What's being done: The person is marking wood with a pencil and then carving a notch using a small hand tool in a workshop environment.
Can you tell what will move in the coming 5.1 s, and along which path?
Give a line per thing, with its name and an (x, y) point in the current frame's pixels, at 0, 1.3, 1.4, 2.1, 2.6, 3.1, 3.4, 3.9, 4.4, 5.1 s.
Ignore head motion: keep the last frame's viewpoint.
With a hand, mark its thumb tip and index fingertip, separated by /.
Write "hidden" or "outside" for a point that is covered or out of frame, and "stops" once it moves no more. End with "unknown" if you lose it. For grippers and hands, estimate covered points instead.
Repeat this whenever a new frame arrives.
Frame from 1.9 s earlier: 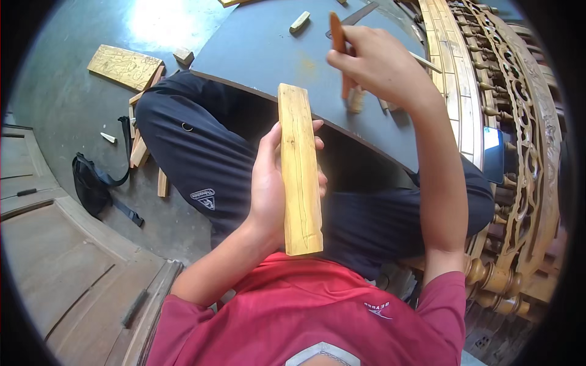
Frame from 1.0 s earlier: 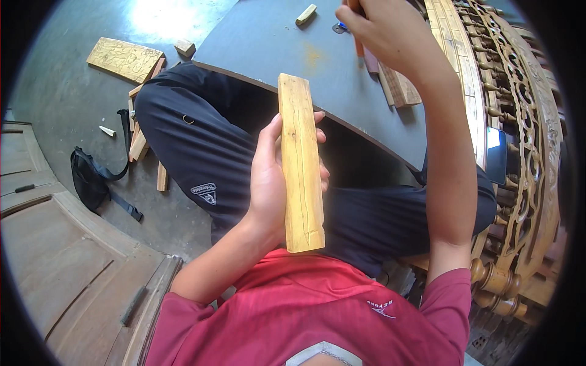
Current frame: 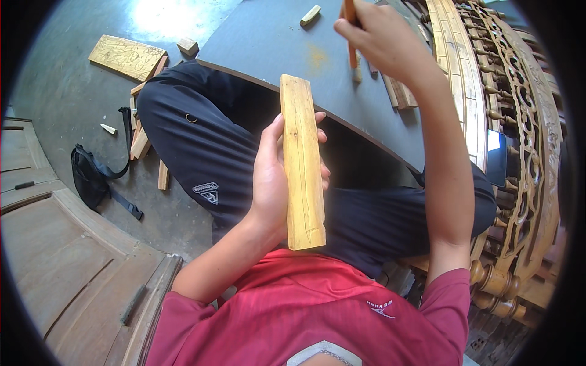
yellow wooden plank with drawn lines: (302, 162) (295, 158) (297, 158) (294, 156) (288, 154) (290, 155) (290, 155) (289, 155) (290, 159) (303, 160)
paintbrush with orange handle: (353, 38) (320, 39) (302, 28) (295, 6) outside outside (261, 13) (314, 10) outside (372, 12)
left hand: (279, 117)/(324, 117) (271, 115)/(317, 115) (272, 114)/(318, 114) (272, 115)/(315, 114) (265, 114)/(309, 112) (264, 115)/(309, 112) unknown
right hand: (343, 18)/(357, 26) (307, 16)/(324, 23) (290, 5)/(306, 14) outside/(293, 7) outside outside outside outside outside (369, 16)/(365, 6)

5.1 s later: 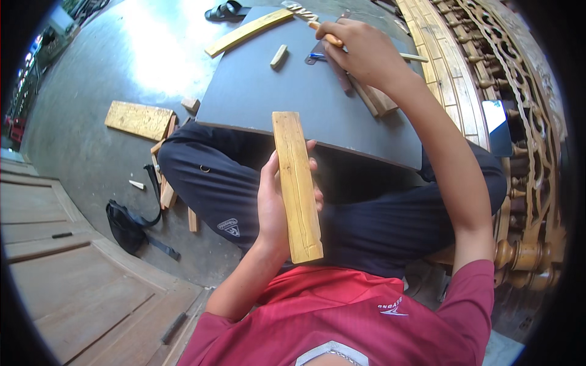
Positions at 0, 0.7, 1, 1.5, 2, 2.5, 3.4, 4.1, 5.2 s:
yellow wooden plank with drawn lines: (298, 187) (307, 137) (302, 120) (299, 110) (299, 110) (299, 110) (299, 114) (337, 136) (330, 155)
paintbrush with orange handle: (328, 37) (308, 45) stops
blue and clear ballpoint pen: (320, 57) (320, 57) (320, 57) (320, 57) (320, 57) (320, 57) hidden (426, 108) (387, 111)
left hand: (274, 151)/(314, 143) (329, 153)/(301, 113) (320, 132)/(318, 101) (351, 178)/(366, 155) (360, 180)/(371, 162) (423, 293)/(437, 269) (303, 133)/(300, 103) (304, 145)/(332, 119) (341, 173)/(346, 136)
right hand: (326, 42)/(322, 32) (393, 86)/(387, 78) (352, 97)/(357, 83) (274, 46)/(282, 44) (297, 3)/(302, 1) (334, 49)/(332, 44) (352, 12)/(348, 6) (400, 96)/(396, 89) (359, 110)/(362, 115)

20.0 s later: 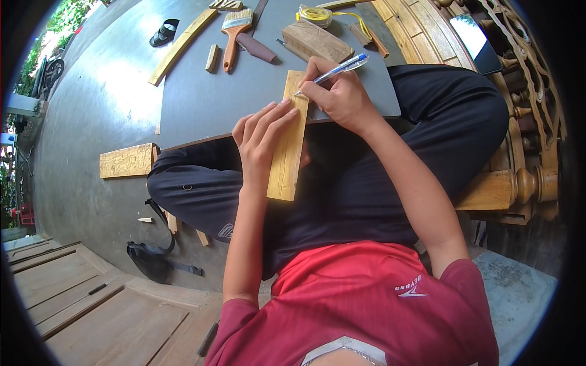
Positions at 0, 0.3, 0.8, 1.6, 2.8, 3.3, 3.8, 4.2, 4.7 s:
yellow wooden plank with drawn lines: (288, 135) (288, 135) (288, 135) (288, 135) (249, 136) (254, 127) (243, 120) (249, 110) (248, 115)
blue and clear ballpoint pen: (331, 74) (331, 74) (331, 74) (332, 74) (348, 64) (351, 68) (319, 110) (338, 89) (325, 101)
left hand: (305, 139)/(296, 112) (308, 142)/(296, 112) (304, 140)/(296, 112) (305, 140)/(296, 112) (269, 140)/(216, 116) (251, 143)/(230, 108) (237, 138)/(235, 115) (276, 131)/(258, 109) (260, 121)/(253, 100)

